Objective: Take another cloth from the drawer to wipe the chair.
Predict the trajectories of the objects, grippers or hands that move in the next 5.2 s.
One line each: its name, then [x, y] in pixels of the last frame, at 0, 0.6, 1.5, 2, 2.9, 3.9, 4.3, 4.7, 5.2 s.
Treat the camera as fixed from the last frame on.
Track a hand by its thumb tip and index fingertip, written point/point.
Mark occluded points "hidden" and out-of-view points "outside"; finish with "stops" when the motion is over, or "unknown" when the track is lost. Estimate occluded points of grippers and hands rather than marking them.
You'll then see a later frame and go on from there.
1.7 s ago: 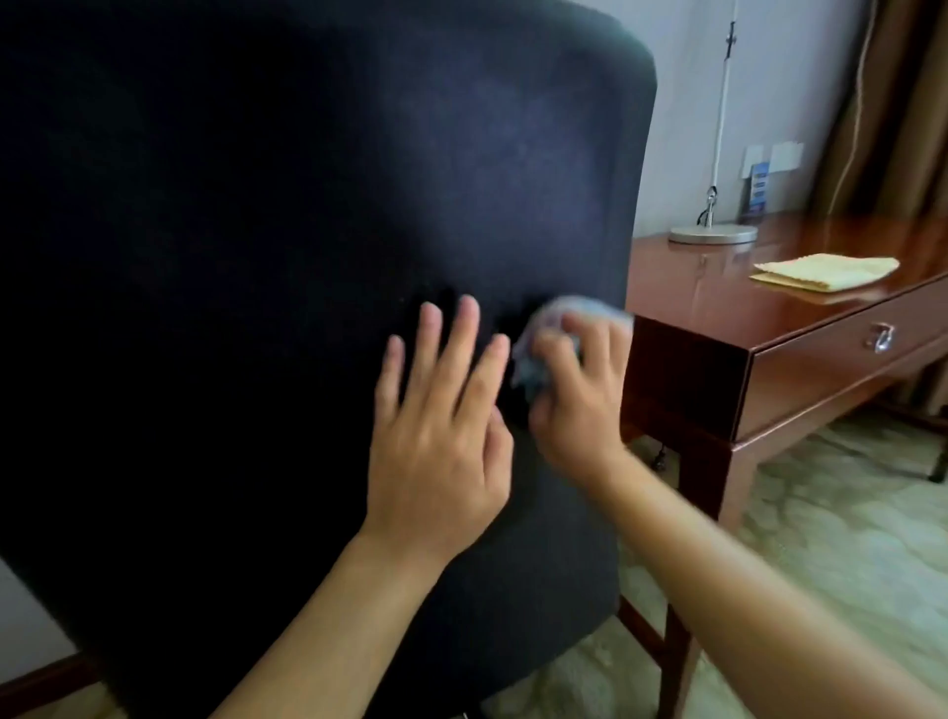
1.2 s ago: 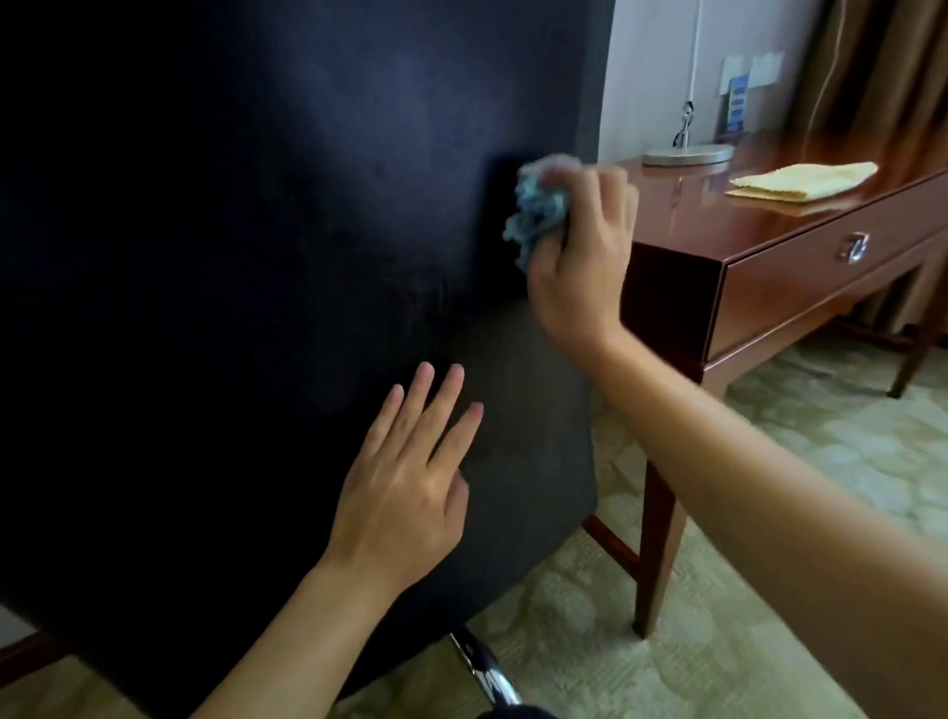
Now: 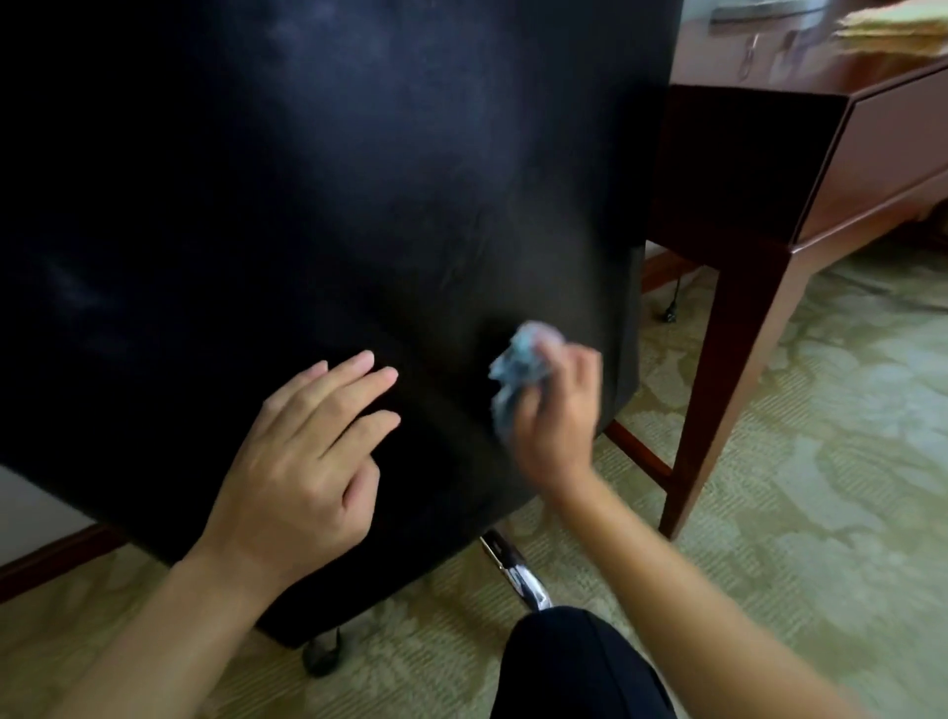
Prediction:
blue cleaning cloth: [520, 371] [468, 455] [603, 416] [527, 465] [395, 533] [248, 632] [211, 448] [184, 593] [195, 625]
left hand: [355, 430]/[385, 408] [447, 443]/[468, 405] [451, 453]/[468, 411] [314, 558]/[303, 521] [287, 529]/[285, 490] [232, 596]/[218, 564] [227, 587]/[221, 557] [230, 588]/[221, 564] [227, 618]/[245, 607]
right hand: [539, 368]/[543, 333] [446, 466]/[453, 442] [606, 432]/[605, 399] [537, 460]/[546, 434] [406, 511]/[410, 510] [267, 632]/[257, 613] [241, 451]/[221, 431] [207, 570]/[207, 563] [243, 624]/[221, 618]

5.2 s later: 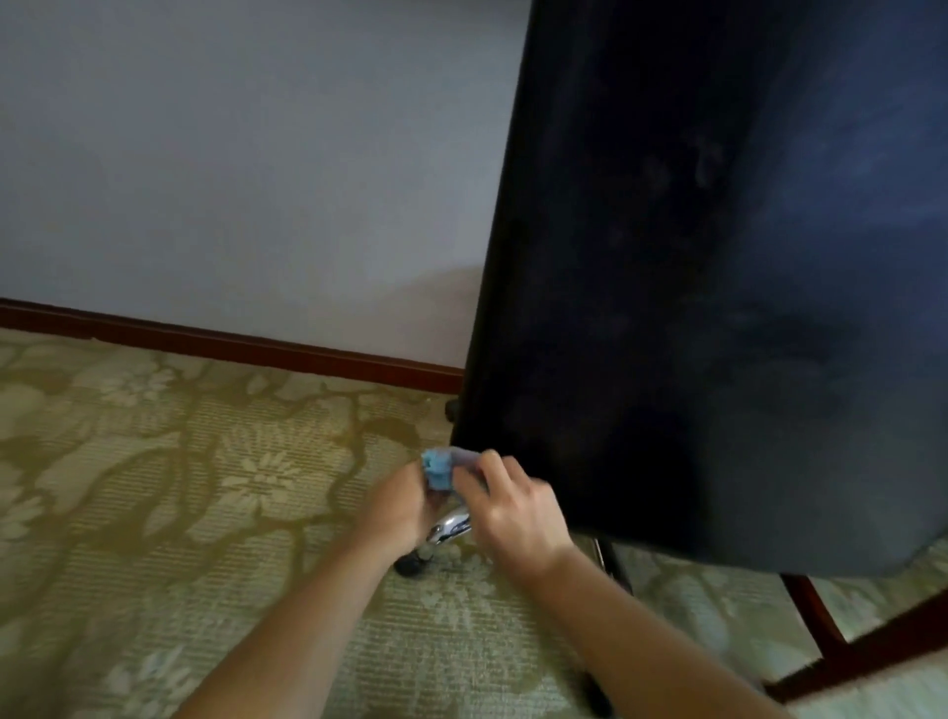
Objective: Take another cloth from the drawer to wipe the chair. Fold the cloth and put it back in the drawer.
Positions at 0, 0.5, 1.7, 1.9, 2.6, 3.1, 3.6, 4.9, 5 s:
blue cleaning cloth: [444, 468] [521, 187] outside outside hidden hidden hidden hidden hidden
left hand: [449, 480]/[470, 481] [478, 330]/[489, 333] outside outside outside unknown
right hand: [477, 493]/[465, 478] [573, 175]/[560, 149] outside outside outside unknown

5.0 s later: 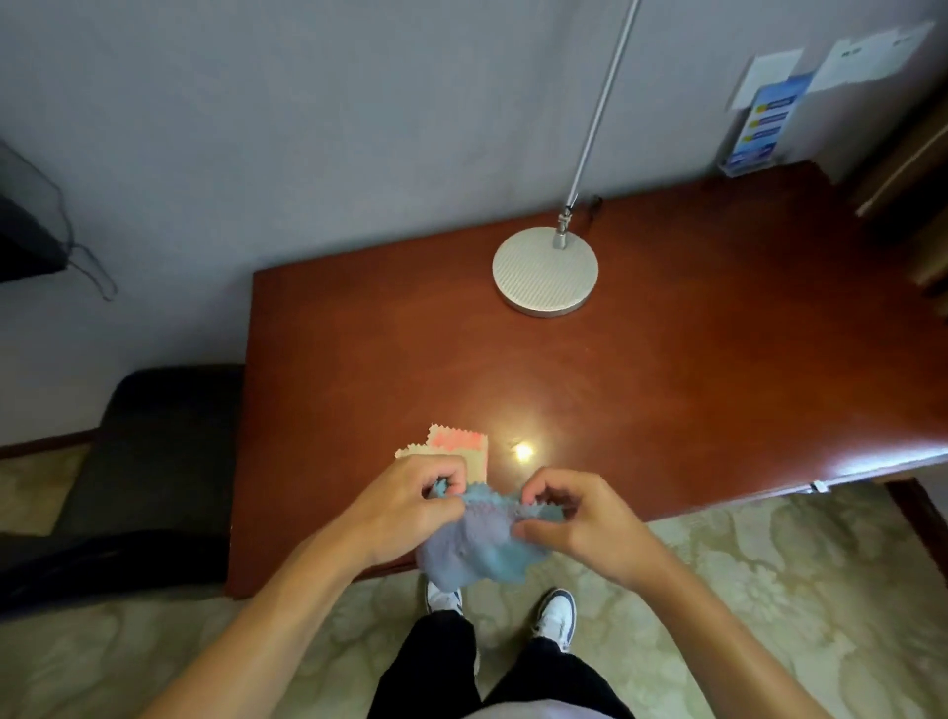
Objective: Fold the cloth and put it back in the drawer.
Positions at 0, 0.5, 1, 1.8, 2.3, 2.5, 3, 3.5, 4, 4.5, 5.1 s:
blue cleaning cloth: [481, 535] [365, 381] [324, 394] [341, 398] stops
yellow and pink cloth: [449, 452] [449, 452] [435, 484] [444, 413] [437, 373] [439, 361] [438, 286] [467, 431] [457, 392] [451, 393] [441, 397]
left hand: [454, 511]/[442, 507] [358, 384]/[371, 373] [360, 463]/[371, 449] [422, 443]/[428, 437] [408, 379]/[393, 378] [416, 348]/[393, 358] [419, 307]/[397, 310] [452, 440]/[436, 446] [428, 384]/[424, 392] [415, 378]/[412, 389] [400, 379]/[394, 388]
right hand: [511, 532]/[524, 517] [414, 392]/[385, 347] [455, 456]/[449, 439] [471, 435]/[457, 425] [477, 366]/[472, 346] [483, 344]/[477, 329] [482, 288]/[478, 273] [506, 436]/[498, 431] [487, 396]/[484, 377] [473, 395]/[472, 400] [483, 408]/[491, 406]

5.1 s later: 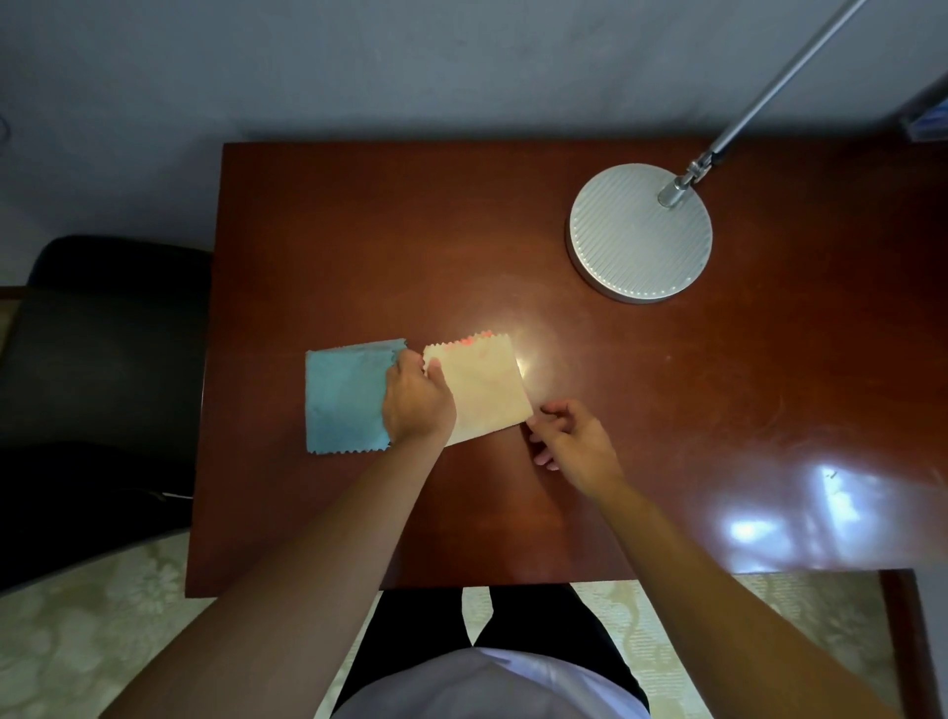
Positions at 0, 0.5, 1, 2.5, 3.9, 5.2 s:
blue cleaning cloth: [353, 397] [353, 397] [353, 397] outside outside [332, 669]
yellow and pink cloth: [477, 387] [473, 390] [373, 374] [372, 639] [324, 683] [279, 675]
wooden desk drawer: hidden hidden hidden [471, 570] [435, 679] [425, 692]
left hand: [428, 357]/[417, 364] [449, 401]/[423, 407] [343, 367]/[335, 369] [363, 650]/[353, 647] [320, 698]/[303, 646] outside
right hand: [531, 418]/[540, 414] [523, 407]/[527, 403] [430, 403]/[430, 381] [441, 604]/[454, 563] [387, 655]/[392, 647] outside

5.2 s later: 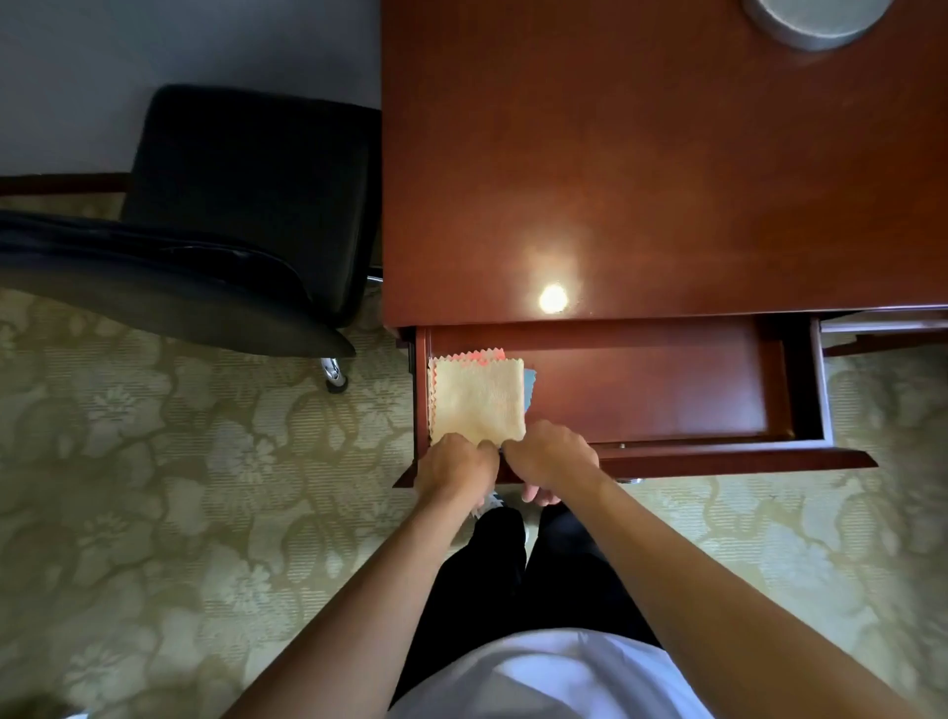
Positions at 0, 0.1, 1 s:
wooden desk drawer: [622, 403] [622, 402] [625, 319]
left hand: [479, 442]/[482, 473] [487, 435]/[492, 464] [455, 285]/[465, 311]
right hand: [516, 449]/[524, 477] [516, 448]/[521, 473] [583, 301]/[570, 309]

